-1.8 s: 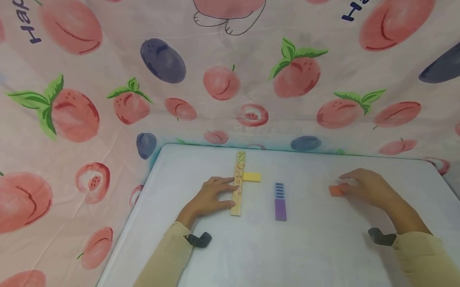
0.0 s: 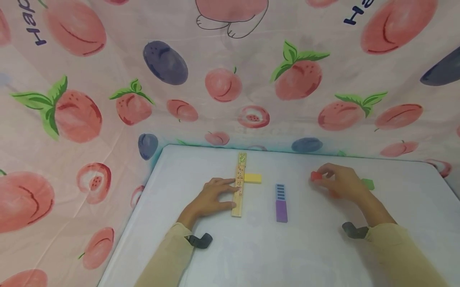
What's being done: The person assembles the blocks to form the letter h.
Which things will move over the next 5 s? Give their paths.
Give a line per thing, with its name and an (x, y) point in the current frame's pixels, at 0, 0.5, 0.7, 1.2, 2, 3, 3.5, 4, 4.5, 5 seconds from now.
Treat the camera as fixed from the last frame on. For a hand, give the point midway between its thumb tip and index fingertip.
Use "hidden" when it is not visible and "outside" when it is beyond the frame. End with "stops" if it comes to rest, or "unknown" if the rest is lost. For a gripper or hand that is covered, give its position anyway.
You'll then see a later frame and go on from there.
red square block: (316, 176) (288, 173) (280, 174) (269, 178) stops
right hand: (316, 178) (288, 174) (280, 176) (268, 180) stops

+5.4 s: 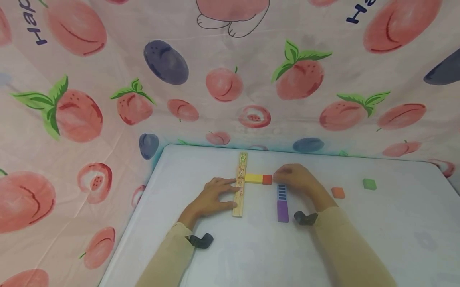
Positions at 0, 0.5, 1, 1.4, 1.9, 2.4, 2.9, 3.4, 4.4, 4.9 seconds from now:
green square block: (369, 184) (369, 184) (369, 184) (369, 184) (369, 184) (367, 185) (367, 184) (361, 182) (312, 172) (292, 175)
right hand: (275, 176) (298, 172) (354, 166) (387, 176) (382, 180) (375, 184) (372, 185) (363, 179) (312, 170) (292, 173)

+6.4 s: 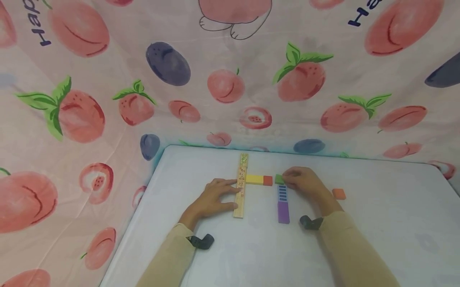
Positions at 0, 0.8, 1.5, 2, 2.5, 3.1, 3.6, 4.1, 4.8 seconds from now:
right hand: (283, 177) (281, 179) (281, 179) (281, 179) (281, 179) (283, 178) (308, 171) (340, 180) (340, 187)

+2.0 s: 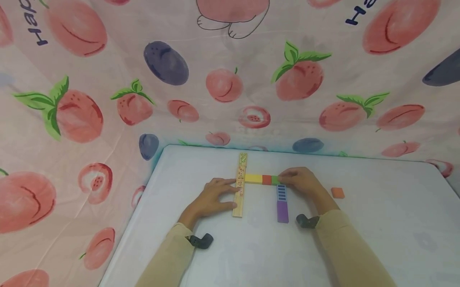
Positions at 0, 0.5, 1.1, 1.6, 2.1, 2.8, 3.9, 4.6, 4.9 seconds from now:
right hand: (280, 178) (280, 178) (282, 177) (307, 170) (339, 179) (339, 186) (338, 192) (334, 189) (333, 191)

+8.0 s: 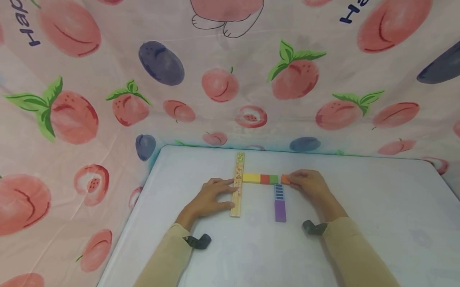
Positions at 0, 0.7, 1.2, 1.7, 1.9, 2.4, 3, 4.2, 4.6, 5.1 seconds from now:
right hand: (289, 177) (288, 177) (287, 178) (287, 178) (287, 178) (286, 181) (284, 196) (289, 200) (288, 209) (289, 209)

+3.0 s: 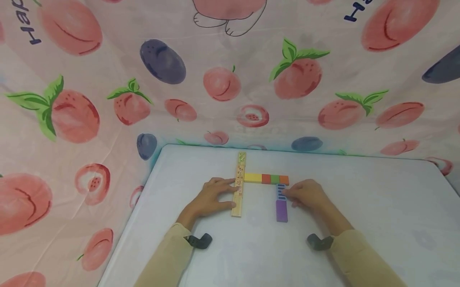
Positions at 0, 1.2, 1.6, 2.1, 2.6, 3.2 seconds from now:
right hand: (286, 195) (290, 200) (289, 209) stops

